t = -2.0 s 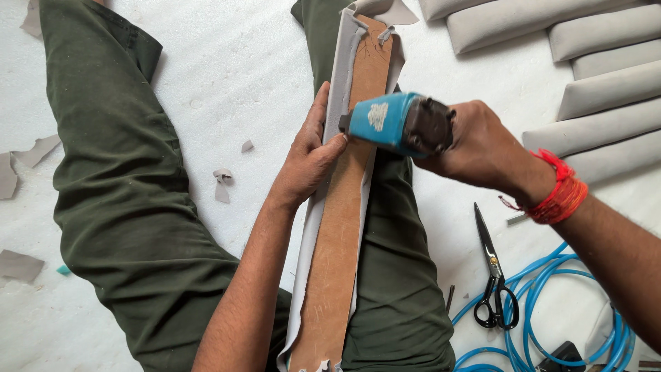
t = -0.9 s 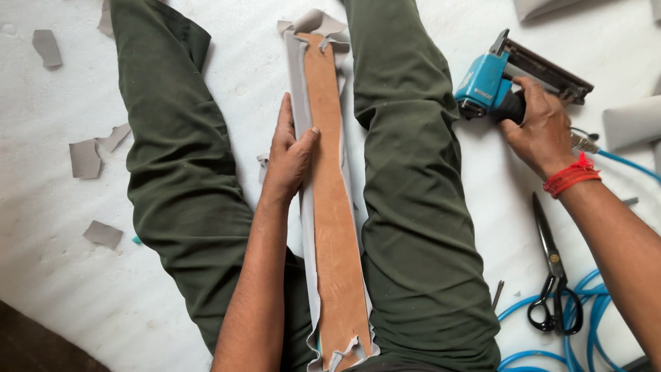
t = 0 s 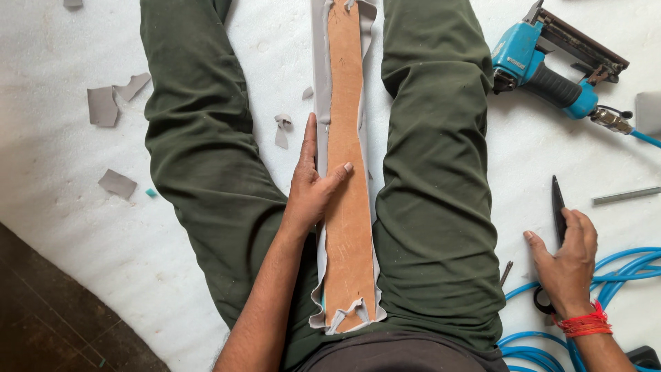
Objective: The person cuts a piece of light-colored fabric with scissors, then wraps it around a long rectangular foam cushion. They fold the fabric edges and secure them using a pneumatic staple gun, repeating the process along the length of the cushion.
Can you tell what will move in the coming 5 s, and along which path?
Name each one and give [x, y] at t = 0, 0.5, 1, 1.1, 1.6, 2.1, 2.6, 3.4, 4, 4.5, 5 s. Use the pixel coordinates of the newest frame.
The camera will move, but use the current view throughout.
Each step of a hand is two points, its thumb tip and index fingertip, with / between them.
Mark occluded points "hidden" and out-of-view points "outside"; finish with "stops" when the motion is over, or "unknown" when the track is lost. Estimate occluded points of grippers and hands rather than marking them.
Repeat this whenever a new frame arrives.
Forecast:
long fabric-wrapped cushion with brown backing board: [345, 160] [346, 164] [340, 155] [340, 162] [315, 138] [312, 146] [305, 140] [289, 108] [332, 182] [319, 180] [313, 161]
screwdriver with black and yellow handle: hidden hidden hidden hidden hidden hidden hidden [520, 164] [550, 125] [401, 197] [394, 188]
left hand: [348, 166]/[311, 115] [349, 170]/[315, 118] [342, 168]/[305, 124] [338, 168]/[303, 123] [320, 158]/[297, 118] [316, 158]/[288, 116] [364, 116]/[333, 72] [374, 72]/[341, 23] [331, 162]/[280, 123] [320, 172]/[298, 121] [317, 169]/[291, 122]
right hand: [528, 237]/[566, 212] [539, 235]/[558, 218] [354, 141]/[347, 136] [391, 159]/[384, 150] [483, 231]/[504, 207] [461, 252]/[483, 223] [432, 224]/[467, 195] [521, 178]/[517, 170] [547, 158]/[531, 141] [414, 228]/[406, 189] [408, 219]/[398, 185]

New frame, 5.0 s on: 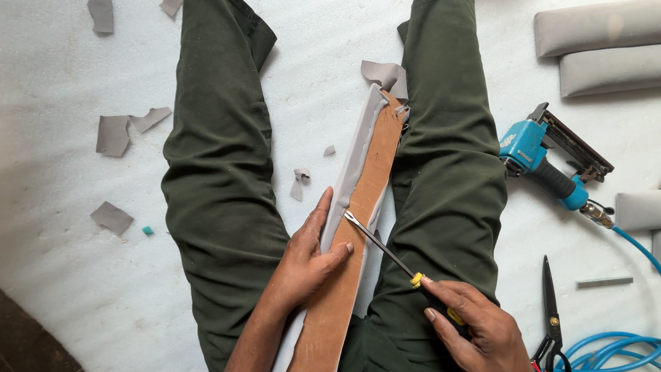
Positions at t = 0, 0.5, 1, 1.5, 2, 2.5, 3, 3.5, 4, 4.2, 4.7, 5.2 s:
long fabric-wrapped cushion with brown backing board: [343, 236] [346, 234] [348, 232] [351, 232] [350, 236] [349, 235] [350, 237] [348, 248] [355, 266] [353, 269] [354, 274] [354, 277]
screwdriver with black and yellow handle: [418, 280] [422, 273] [410, 278] [424, 277] [410, 279] [403, 276] [391, 292] [513, 281] hidden hidden hidden hidden
left hand: [348, 247]/[326, 189] [361, 249]/[322, 195] [357, 250]/[322, 191] [349, 233]/[323, 197] [339, 228]/[328, 195] [339, 227]/[328, 194] [340, 227]/[329, 191] [341, 233]/[334, 192] [352, 258]/[347, 213] [352, 259]/[350, 213] [358, 259]/[351, 217] [355, 263]/[353, 219]
right hand: [428, 315]/[424, 279] [442, 312]/[432, 275] [425, 311]/[420, 279] [432, 311]/[433, 280] [417, 310]/[417, 281] [422, 293]/[403, 283] [414, 301]/[387, 311] [505, 287]/[514, 272] [376, 209]/[370, 218] [368, 209]/[369, 223] [368, 218]/[366, 231] [371, 217]/[366, 224]

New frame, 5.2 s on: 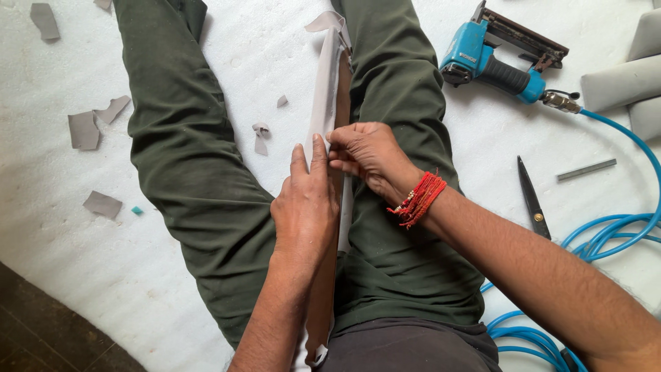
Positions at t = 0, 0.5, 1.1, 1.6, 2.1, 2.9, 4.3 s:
long fabric-wrapped cushion with brown backing board: [330, 191] [328, 187] [322, 172] [318, 173] [317, 166] stops
left hand: [327, 177]/[314, 134] [331, 189]/[304, 137] [330, 194]/[300, 138] [321, 163]/[282, 126] [313, 74]/[281, 49] [324, 116]/[288, 81] [326, 131]/[286, 93]
right hand: [333, 131]/[331, 140] [330, 136]/[330, 147] [328, 119]/[328, 126] [331, 126]/[329, 133] [334, 121]/[331, 130] [333, 121]/[328, 129] [333, 118]/[325, 127]

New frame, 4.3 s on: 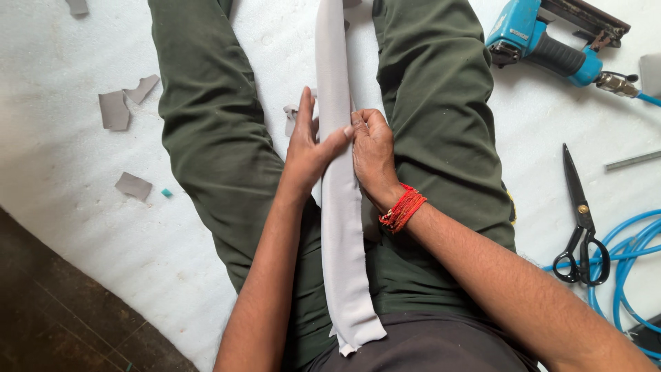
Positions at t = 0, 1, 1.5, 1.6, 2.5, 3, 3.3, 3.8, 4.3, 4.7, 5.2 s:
long fabric-wrapped cushion with brown backing board: [339, 163] [334, 160] [338, 175] [337, 175] [370, 122] [379, 118] [380, 117] [384, 115] [382, 113] [341, 155] [341, 161]
blue pneumatic staple gun: [549, 39] [549, 39] [549, 39] [549, 39] outside [464, 142] [462, 139] [473, 113] [494, 106] [551, 51] [550, 81]
left hand: [348, 126]/[306, 86] [346, 81]/[306, 40] [339, 132]/[311, 88] [333, 138]/[307, 91] [361, 133]/[359, 74] [373, 136]/[367, 69] [374, 139]/[369, 70] [374, 139]/[369, 73] [370, 141]/[363, 77] [332, 128]/[309, 80] [352, 203]/[306, 140]
right hand: [356, 113]/[347, 122] [351, 111]/[346, 122] [341, 125]/[340, 129] [338, 126]/[337, 129] [534, 41]/outside [469, 170]/[485, 169] [465, 168]/[471, 157] [468, 155]/[476, 140] [486, 146]/[486, 125] [530, 78]/[562, 23] [354, 152]/[345, 152]

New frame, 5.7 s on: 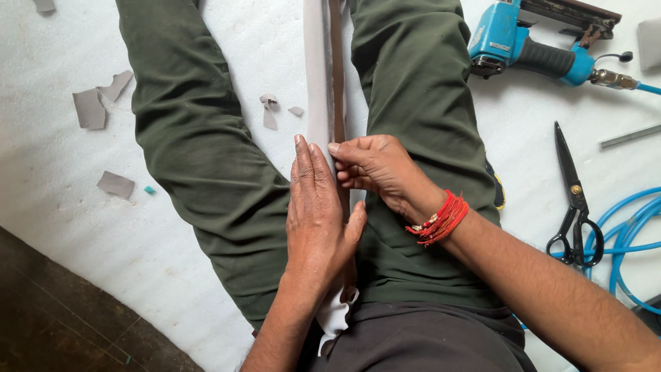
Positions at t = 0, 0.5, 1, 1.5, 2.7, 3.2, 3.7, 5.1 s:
long fabric-wrapped cushion with brown backing board: [326, 139] [326, 142] [331, 141] [330, 142] [332, 148] [336, 144] [342, 136] [324, 150]
left hand: [360, 206]/[310, 147] [360, 208]/[311, 148] [363, 210]/[315, 149] [315, 74]/[295, 58] [340, 138]/[304, 101] [346, 158]/[316, 111] [340, 153]/[322, 109] [320, 37]/[289, 10]
right hand: [337, 146]/[336, 161] [342, 148]/[337, 148] [342, 149]/[342, 162] [343, 148]/[344, 162] [348, 151]/[347, 163] [346, 149]/[345, 160] [344, 141]/[341, 145] [345, 158]/[341, 162]

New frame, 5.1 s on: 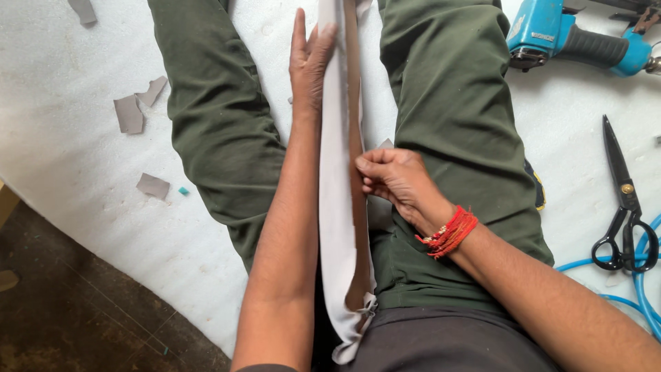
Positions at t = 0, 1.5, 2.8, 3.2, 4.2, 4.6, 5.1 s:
long fabric-wrapped cushion with brown backing board: [341, 155] [354, 126] [347, 125] [348, 124] [347, 126] stops
left hand: [333, 37]/[300, 10] [364, 157]/[324, 104] [358, 166]/[317, 115] [360, 165]/[318, 115] [363, 167]/[321, 115] [363, 166]/[320, 115] [342, 130]/[304, 93]
right hand: [362, 162]/[359, 167] [353, 112]/[356, 127] [349, 130]/[348, 128] [352, 125]/[350, 124] [354, 117]/[354, 123] [355, 119]/[354, 122] [354, 123]/[353, 131]

